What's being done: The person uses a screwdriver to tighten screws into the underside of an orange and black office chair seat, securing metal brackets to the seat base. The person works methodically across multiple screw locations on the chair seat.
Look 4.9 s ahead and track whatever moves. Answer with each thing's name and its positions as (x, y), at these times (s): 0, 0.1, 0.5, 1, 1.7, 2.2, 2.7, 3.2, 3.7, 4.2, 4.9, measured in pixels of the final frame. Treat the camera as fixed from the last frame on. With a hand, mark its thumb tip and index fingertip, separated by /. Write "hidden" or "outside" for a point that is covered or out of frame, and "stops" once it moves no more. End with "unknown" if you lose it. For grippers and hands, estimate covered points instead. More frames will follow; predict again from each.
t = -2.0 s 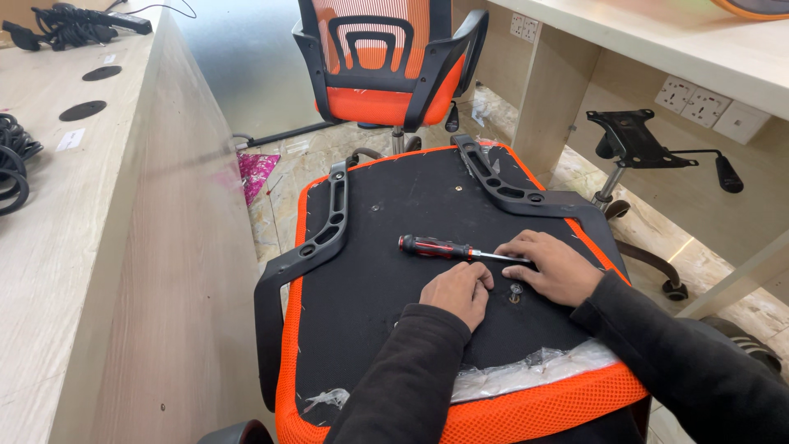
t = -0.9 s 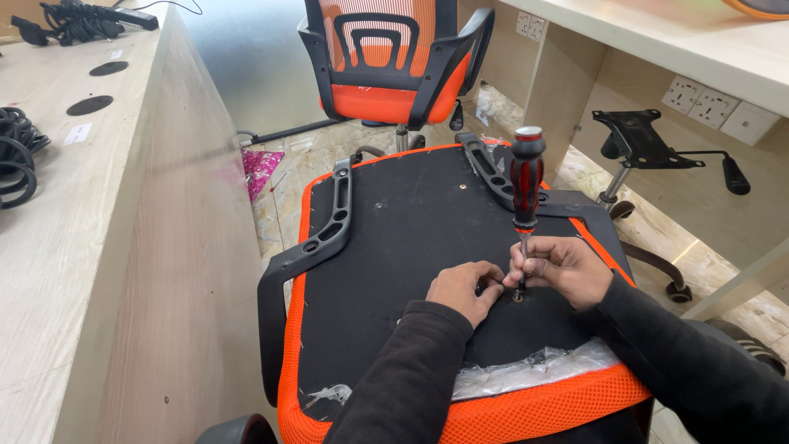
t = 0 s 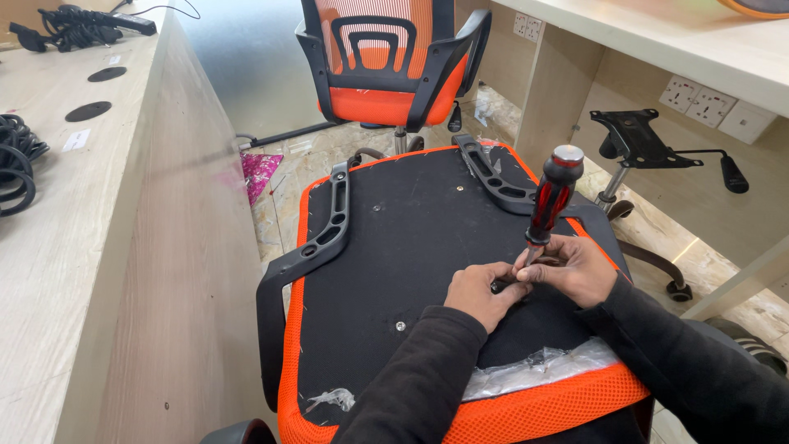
red and black screwdriver: (544, 220) (539, 228) (522, 226) (542, 219) (537, 217) (526, 210) (527, 213) (522, 215) (524, 215) (527, 213) (521, 219)
right hand: (526, 274)/(520, 266) (523, 277)/(518, 266) (519, 267)/(522, 261) (525, 259)/(525, 249) (525, 258)/(520, 251) (526, 253)/(510, 251) (524, 254)/(517, 252) stops

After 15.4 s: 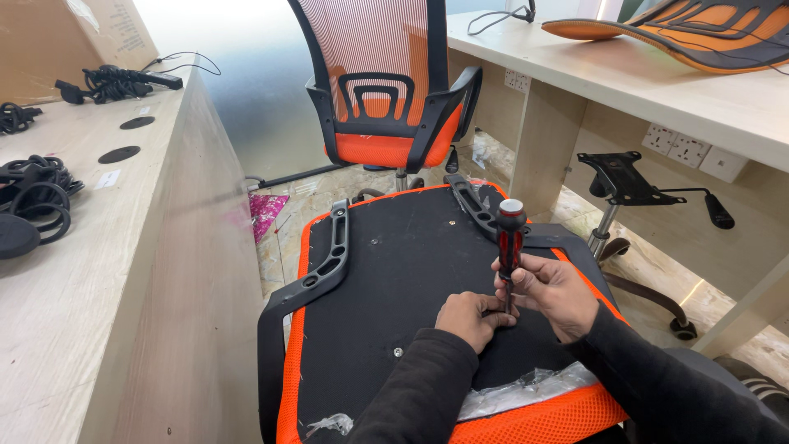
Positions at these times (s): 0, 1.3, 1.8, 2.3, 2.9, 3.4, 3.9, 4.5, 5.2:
red and black screwdriver: (508, 261) (499, 234) (424, 183) (388, 174) (369, 186) (368, 190) stops
left hand: (512, 321)/(513, 314) (467, 286)/(469, 287) (382, 246)/(381, 224) (381, 238)/(382, 228) (376, 232)/(365, 223) (376, 233)/(365, 222) (376, 237)/(365, 229) (377, 241)/(372, 243) (376, 237)/(374, 235)
right hand: (516, 272)/(498, 267) (514, 266)/(501, 252) (410, 212)/(411, 204) (384, 196)/(382, 199) (368, 206)/(363, 207) (368, 210)/(363, 209) (368, 214)/(363, 213) (359, 201)/(357, 196) (371, 194)/(361, 198)

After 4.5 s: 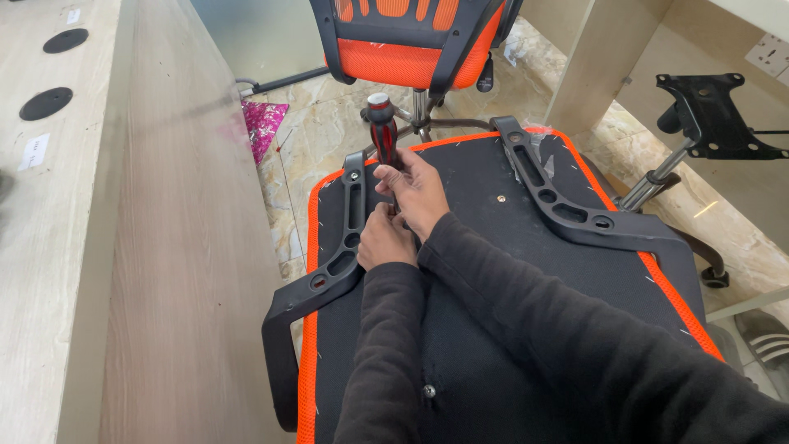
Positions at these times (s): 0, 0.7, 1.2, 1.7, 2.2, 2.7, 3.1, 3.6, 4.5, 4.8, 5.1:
left hand: (401, 215)/(394, 216) (399, 211)/(396, 205) (398, 215)/(393, 206) (402, 215)/(388, 211) (400, 215)/(385, 213) (403, 218)/(388, 214) (403, 219)/(395, 209) (405, 213)/(390, 207) (405, 213)/(390, 206) (405, 210)/(397, 204) (403, 205)/(391, 199)
right hand: (378, 167)/(375, 156) (396, 160)/(381, 163) (387, 163)/(370, 174) (386, 168)/(371, 162) (382, 191)/(384, 184) (386, 196)/(390, 186) (393, 190)/(389, 189) (392, 190)/(387, 189) (390, 189)/(391, 184) (395, 185)/(389, 182) (383, 195)/(385, 187)

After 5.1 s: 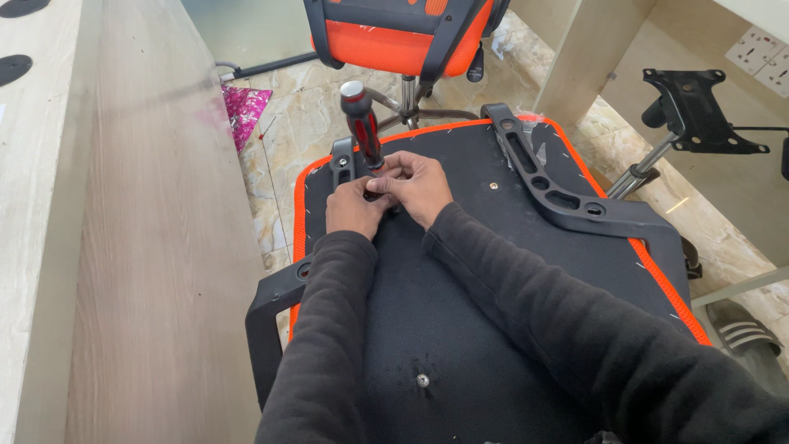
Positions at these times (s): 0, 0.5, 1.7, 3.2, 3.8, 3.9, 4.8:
red and black screwdriver: (371, 149) (374, 141) (379, 134) (367, 136) (363, 147) (366, 149) (372, 133)
right hand: (374, 182)/(375, 174) (378, 172)/(379, 167) (381, 167)/(371, 168) (373, 170)/(366, 166) (367, 175)/(362, 172) (369, 175)/(367, 168) (378, 168)/(367, 173)

